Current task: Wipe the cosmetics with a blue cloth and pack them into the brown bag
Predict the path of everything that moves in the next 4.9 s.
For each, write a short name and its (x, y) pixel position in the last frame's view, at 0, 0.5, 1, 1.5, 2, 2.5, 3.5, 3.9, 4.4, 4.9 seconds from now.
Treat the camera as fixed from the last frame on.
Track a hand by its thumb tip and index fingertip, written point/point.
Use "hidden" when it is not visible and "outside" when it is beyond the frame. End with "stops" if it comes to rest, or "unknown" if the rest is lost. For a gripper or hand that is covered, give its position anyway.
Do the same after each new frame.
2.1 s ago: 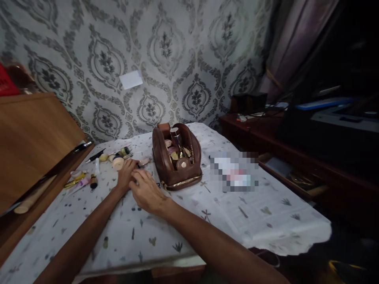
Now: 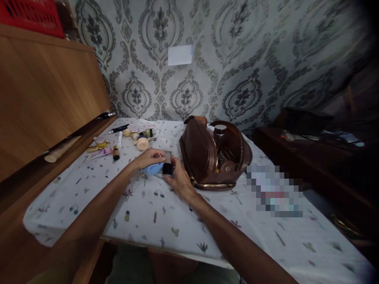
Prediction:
blue cloth: (154, 168) (161, 159) (163, 168) (152, 161) (150, 159) (155, 161) (154, 162) (147, 161) (156, 167) (146, 162)
foundation bottle with black cap: (168, 163) (169, 166) (171, 169) (167, 163) (166, 163) (165, 166) (164, 164) (162, 165) (163, 167) (160, 166)
left hand: (167, 159)/(164, 161) (168, 156)/(165, 152) (170, 164)/(170, 166) (157, 153)/(157, 155) (152, 152)/(157, 149) (156, 155)/(161, 155) (156, 154)/(159, 154) (151, 155)/(152, 154) (161, 161)/(160, 162) (152, 155)/(148, 158)
right hand: (164, 175)/(169, 157) (166, 175)/(170, 153) (168, 175)/(174, 152) (169, 174)/(169, 154) (167, 170)/(169, 158) (168, 174)/(165, 165) (166, 172)/(164, 164) (165, 170)/(164, 163) (164, 172)/(169, 157) (164, 172)/(164, 165)

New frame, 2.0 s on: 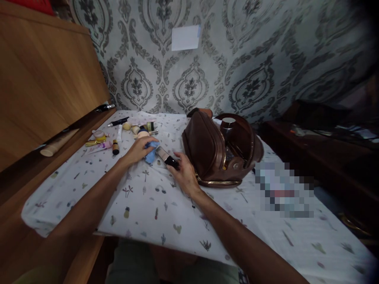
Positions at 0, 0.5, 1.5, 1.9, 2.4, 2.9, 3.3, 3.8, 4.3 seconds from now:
blue cloth: (151, 154) (156, 156) (156, 157) (148, 156) (158, 162) (147, 157) (161, 162) (147, 160) (143, 160)
foundation bottle with black cap: (168, 158) (167, 161) (166, 159) (164, 161) (165, 162) (162, 161) (168, 160) (162, 162) (159, 164)
left hand: (153, 147)/(159, 143) (158, 150)/(163, 150) (157, 149)/(161, 148) (152, 149)/(153, 149) (163, 156)/(162, 157) (153, 149)/(149, 152) (165, 155)/(165, 157) (153, 153)/(146, 158) (150, 151)/(146, 155)
right hand: (169, 166)/(171, 153) (170, 170)/(167, 160) (168, 167)/(166, 159) (167, 165)/(166, 158) (166, 168)/(171, 152) (166, 168)/(166, 160) (167, 166)/(167, 159) (167, 169)/(167, 163) (165, 170)/(166, 160)

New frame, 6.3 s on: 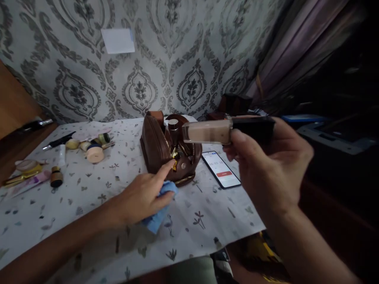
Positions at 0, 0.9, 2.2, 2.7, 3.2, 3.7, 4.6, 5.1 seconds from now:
blue cloth: (159, 209) (162, 184) (156, 166) (151, 192) (149, 195) (149, 197) (149, 200) (148, 201)
foundation bottle with black cap: (228, 131) (195, 139) (180, 134) (168, 130) hidden hidden hidden hidden
left hand: (171, 188)/(175, 163) (159, 196)/(176, 176) (152, 169)/(170, 158) (151, 171)/(163, 157) (150, 171)/(163, 158) (150, 171)/(163, 157) (149, 174)/(165, 157) (147, 174)/(164, 156)
right hand: (230, 132)/(233, 124) (192, 142)/(195, 140) (179, 138)/(177, 135) (169, 132)/(164, 127) (164, 139)/(157, 134) (163, 141)/(156, 141) (166, 138)/(161, 141) (167, 141)/(160, 141)

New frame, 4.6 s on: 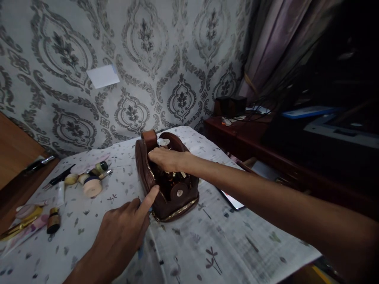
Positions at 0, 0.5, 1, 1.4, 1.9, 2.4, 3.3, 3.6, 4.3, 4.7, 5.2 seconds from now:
blue cloth: (141, 249) (140, 250) (137, 247) (116, 216) (88, 207) (95, 204) hidden hidden (85, 176) (83, 188) (80, 208)
pink cosmetic tube: hidden hidden hidden hidden hidden hidden (99, 160) (99, 160) (86, 167) (79, 188) (50, 218)
blue jar with peach lid: (92, 186) (92, 186) (92, 186) (92, 186) (92, 186) (92, 186) (92, 186) (92, 186) (92, 186) (92, 186) (95, 201)
cream-handled brush: hidden hidden hidden hidden hidden hidden (105, 174) (105, 174) (105, 174) (101, 178) (93, 184)
left hand: (141, 211)/(156, 188) (139, 211)/(155, 186) (142, 210)/(157, 188) (114, 202)/(119, 187) (80, 196)/(83, 190) (92, 197)/(96, 185) (99, 165)/(95, 164) (97, 166)/(93, 164) (85, 175)/(83, 170) (76, 195)/(83, 182) (87, 197)/(92, 189)
right hand: (158, 162)/(153, 165) (160, 165)/(153, 165) (162, 160)/(163, 167) (118, 225)/(138, 234) (90, 232)/(101, 239) (95, 232)/(104, 242) (100, 231)/(108, 239) (100, 231)/(109, 239) (100, 230)/(108, 239) stops

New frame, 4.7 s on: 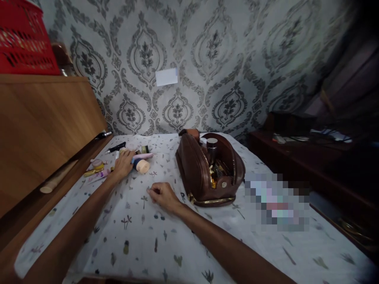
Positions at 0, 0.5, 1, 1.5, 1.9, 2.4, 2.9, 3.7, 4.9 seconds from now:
blue cloth: (136, 160) (134, 172) (122, 159) (120, 162) (128, 174) (140, 192) (143, 206) (159, 196) (152, 185)
pink cosmetic tube: (144, 156) (143, 165) (143, 165) (143, 165) (148, 166) (156, 180) (158, 206) (159, 205) (147, 201)
blue jar with peach lid: (141, 166) (144, 171) (128, 158) (124, 162) (116, 164) stops
left hand: (130, 163)/(135, 156) (141, 166)/(142, 162) (126, 163)/(124, 151) (122, 165)/(125, 158) (139, 168)/(139, 167) (148, 176)/(147, 175) (156, 191)/(156, 191) (156, 191)/(166, 189) (149, 182)/(158, 178)
right hand: (148, 191)/(153, 199) (148, 191)/(153, 198) (148, 191)/(154, 199) (148, 191)/(154, 199) (148, 190)/(154, 198) (154, 184)/(154, 186) (157, 186)/(160, 180) (162, 196)/(163, 176) (160, 189)/(158, 186)

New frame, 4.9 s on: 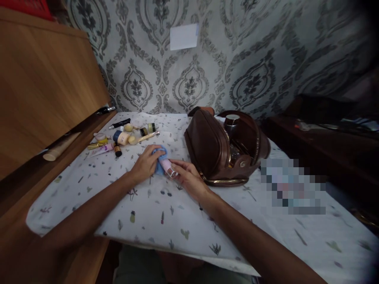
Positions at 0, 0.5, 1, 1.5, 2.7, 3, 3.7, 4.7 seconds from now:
blue cloth: (160, 160) (149, 155) (156, 158) (160, 159) (154, 153) (164, 157) (147, 149) (158, 169)
pink cosmetic tube: (167, 166) (161, 162) (165, 164) (167, 165) (168, 160) (173, 163) (162, 154) (173, 154)
left hand: (157, 157)/(167, 154) (147, 147)/(151, 142) (152, 153)/(159, 149) (156, 158)/(166, 155) (150, 152)/(156, 145) (158, 159)/(166, 152) (149, 146)/(149, 141) (166, 159)/(167, 157)
right hand: (170, 164)/(167, 161) (166, 166)/(163, 164) (167, 166)/(165, 164) (164, 172)/(163, 165) (176, 160)/(173, 159) (176, 160)/(174, 163) (173, 163)/(173, 165) (167, 165)/(169, 158)

